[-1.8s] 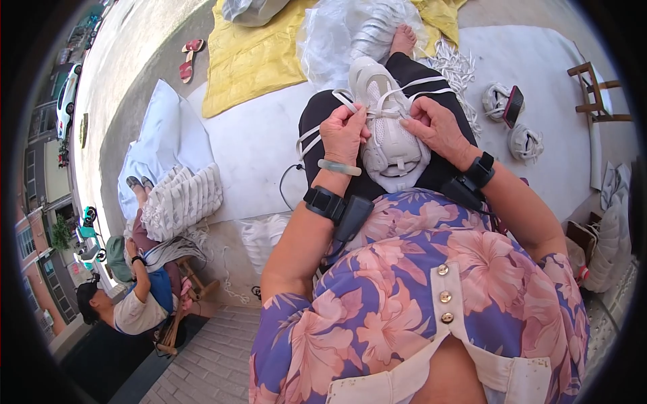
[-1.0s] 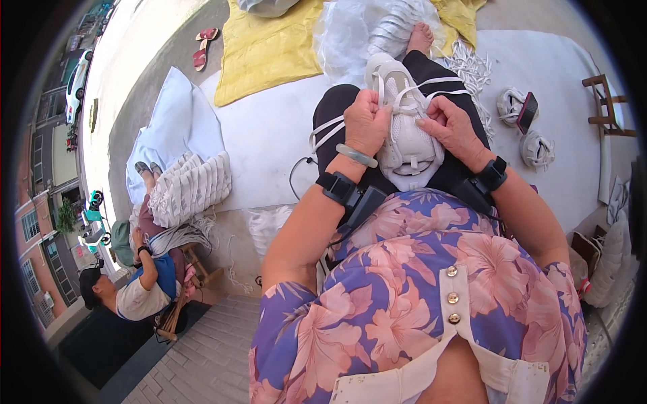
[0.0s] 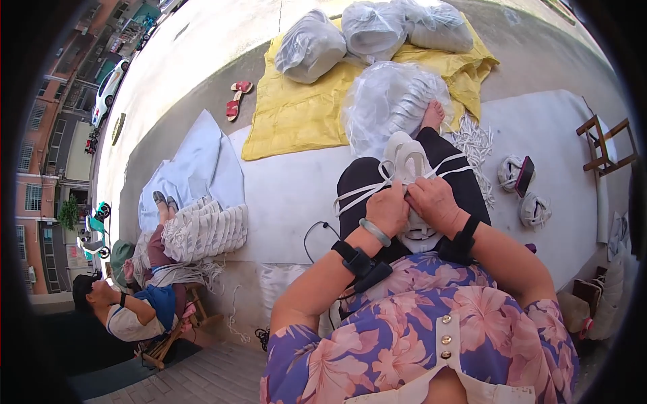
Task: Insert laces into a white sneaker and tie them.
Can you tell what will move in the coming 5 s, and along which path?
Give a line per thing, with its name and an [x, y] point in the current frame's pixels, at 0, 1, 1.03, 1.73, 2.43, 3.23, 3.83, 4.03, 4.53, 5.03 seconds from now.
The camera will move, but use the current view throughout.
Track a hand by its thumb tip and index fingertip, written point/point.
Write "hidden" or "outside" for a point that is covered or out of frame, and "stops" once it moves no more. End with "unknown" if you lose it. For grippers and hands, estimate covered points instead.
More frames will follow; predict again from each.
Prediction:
white sneaker: [409, 174] [415, 178] [415, 178] [416, 194] [415, 194] [415, 194] [414, 194] [420, 196] [424, 198] [427, 199]
white shoelace: [392, 181] [401, 186] [401, 186] [417, 184] [413, 184] [419, 185] [414, 183] [424, 181] stops
left hand: [402, 199]/[400, 189] [397, 194]/[399, 184] [397, 194]/[399, 184] [396, 195]/[393, 189] [375, 180]/[374, 169] [386, 179]/[388, 186] [391, 192]/[392, 183] [411, 189]/[411, 183] [420, 190]/[420, 185] [422, 191]/[422, 186]
right hand: [410, 197]/[414, 194] [409, 196]/[410, 192] [409, 196]/[410, 193] [536, 242]/[541, 242] [450, 206]/[445, 197] [496, 219]/[497, 218] [509, 241]/[514, 235] [458, 211]/[461, 187] [435, 202]/[434, 182] [436, 191]/[436, 182]

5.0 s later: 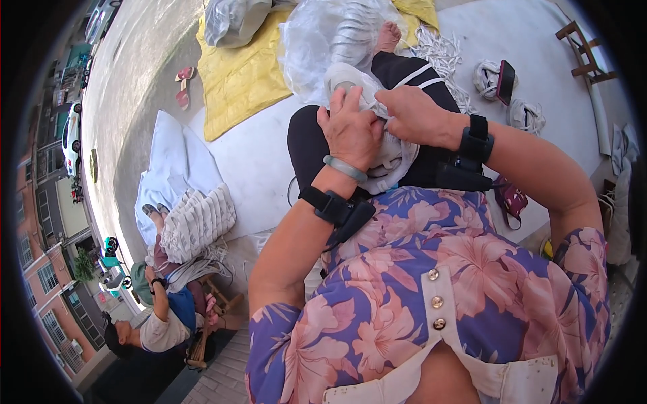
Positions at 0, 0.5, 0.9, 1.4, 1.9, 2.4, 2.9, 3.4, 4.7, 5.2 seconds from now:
white sneaker: [382, 131] [387, 133] [381, 132] [366, 129] [364, 128] [360, 133] [357, 135] [366, 135] stops
white shoelace: [380, 111] [382, 110] [379, 115] [365, 119] [361, 117] [358, 118] [354, 122] [356, 112] [351, 121] [355, 123]
left hand: [375, 124]/[374, 118] [378, 123]/[377, 117] [366, 129]/[366, 125] [227, 268]/[222, 267] [358, 172]/[341, 137] [358, 156]/[342, 125] [347, 136]/[346, 120] [354, 117]/[349, 117] [348, 137]/[336, 144] [310, 180]/[303, 190]
right hand: [391, 120]/[389, 110] [396, 124]/[392, 117] [391, 137]/[382, 119] [396, 134]/[380, 111] [375, 106]/[382, 90] [386, 121]/[377, 117] [377, 143]/[379, 135] [366, 113]/[359, 103] [366, 115]/[376, 114] [364, 113]/[373, 119]

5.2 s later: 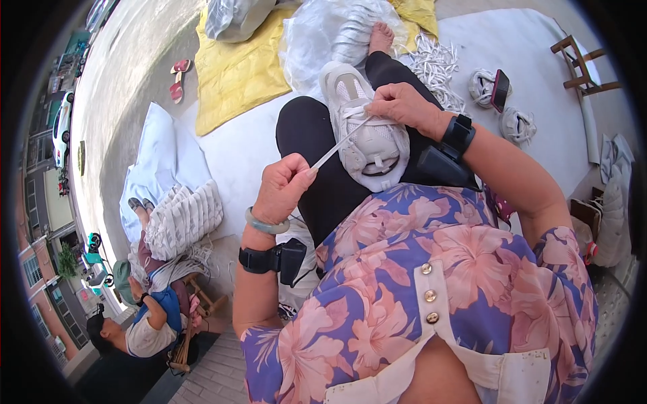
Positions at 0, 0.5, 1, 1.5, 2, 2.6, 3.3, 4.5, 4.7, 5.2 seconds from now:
white sneaker: [366, 127] [366, 127] [367, 127] [370, 126] [370, 125] [370, 125] [370, 125] [379, 120] [379, 122] [370, 126]
white shoelace: [360, 117] [361, 119] [366, 116] [370, 114] [368, 115] [366, 115] [366, 116] [377, 107] [377, 107] [368, 110]
left hand: [313, 171]/[305, 182] [320, 185]/[313, 195] [308, 194]/[301, 206] [277, 164]/[271, 183] [281, 175]/[273, 182] [193, 230]/[194, 234] [308, 176]/[307, 196] [381, 145]/[370, 147] [381, 146]/[370, 148] [325, 122]/[325, 124]
right hand: [368, 109]/[375, 115] [368, 114]/[384, 115] [375, 108]/[381, 102] [401, 129]/[406, 123] [413, 126]/[412, 119] [555, 109]/[555, 102] [438, 137]/[439, 149] [392, 106]/[391, 110] [394, 111]/[395, 112] [391, 118]/[403, 120]

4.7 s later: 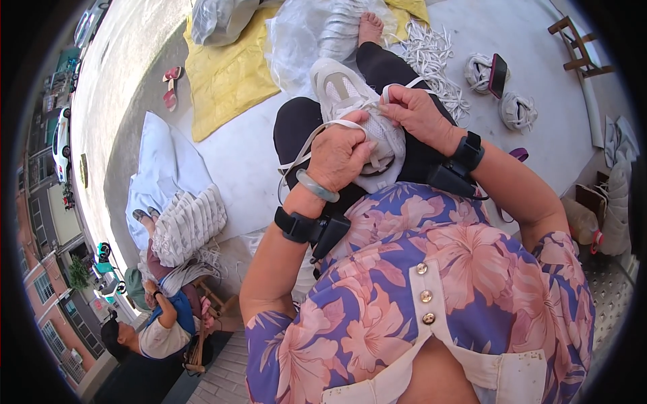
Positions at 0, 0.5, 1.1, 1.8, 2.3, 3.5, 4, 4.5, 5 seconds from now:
white sneaker: [368, 121] [359, 125] [351, 127] [351, 126] hidden [349, 122] [351, 114] [353, 113] [357, 123]
white shoelace: [364, 106] [355, 111] [338, 112] [338, 113] [339, 113] [334, 113] [327, 108] [329, 107] [351, 109]
left hand: [371, 147]/[360, 149] [311, 127]/[312, 129] [332, 124]/[325, 125] [328, 125]/[326, 122] [329, 123]/[327, 118] [353, 145]/[340, 134] [349, 127]/[341, 122] [344, 130]/[342, 121] [340, 140]/[336, 128]
right hand: [383, 109]/[385, 110] [380, 116]/[393, 117] [364, 130]/[350, 123] [364, 131]/[349, 120] unknown

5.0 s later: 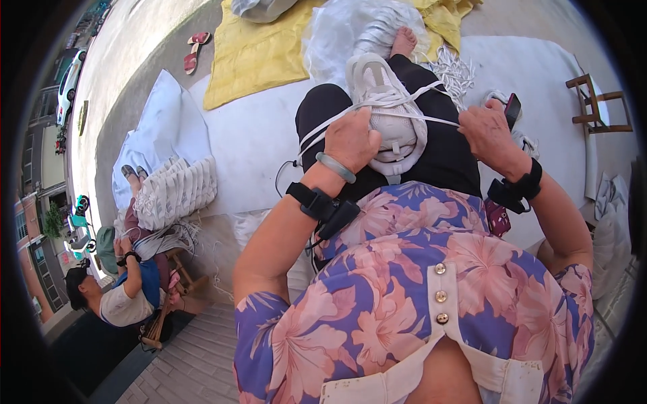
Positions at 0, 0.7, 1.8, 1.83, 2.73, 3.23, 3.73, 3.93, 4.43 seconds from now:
white shoelace: [388, 104] [389, 105] [386, 107] [387, 107] [405, 102] [404, 105] [407, 103] [405, 103] [383, 109]
left hand: [371, 130]/[369, 118] [368, 115]/[363, 103] [352, 114]/[350, 110] [352, 114]/[350, 109] [396, 116]/[396, 109] [398, 121]/[396, 114] [397, 114]/[398, 110] [396, 114]/[396, 109] [236, 172]/[235, 175]
right hand: [469, 131]/[470, 128] [464, 141]/[465, 131] [524, 153]/[523, 159] [524, 157]/[524, 162] [413, 123]/[415, 111] [414, 120]/[415, 114] [416, 128]/[405, 112] [416, 126]/[403, 107] [427, 127]/[417, 98]

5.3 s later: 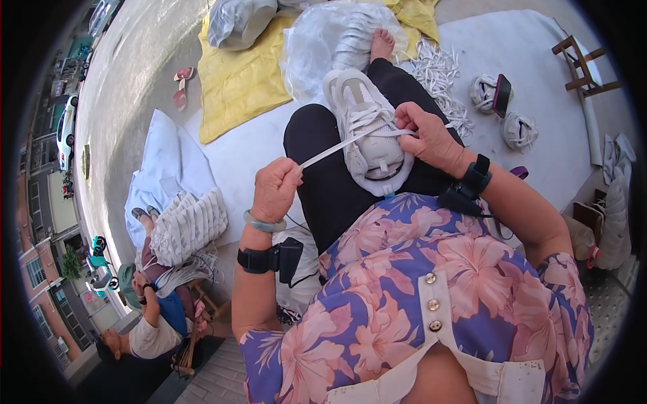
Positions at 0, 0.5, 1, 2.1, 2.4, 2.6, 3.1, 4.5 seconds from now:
left hand: [297, 170]/[297, 177] [301, 198]/[302, 195] [294, 166]/[291, 161] [197, 258]/[196, 260] [235, 238]/[239, 249] [314, 197]/[320, 206] [332, 134]/[339, 136] [374, 162]/[371, 156]
right hand: [404, 138]/[400, 118] [407, 136]/[397, 120] [415, 126]/[405, 115] [577, 127]/[578, 121] [545, 134]/[545, 146] [457, 149]/[460, 163] [396, 106]/[389, 108] [392, 121]/[395, 119]

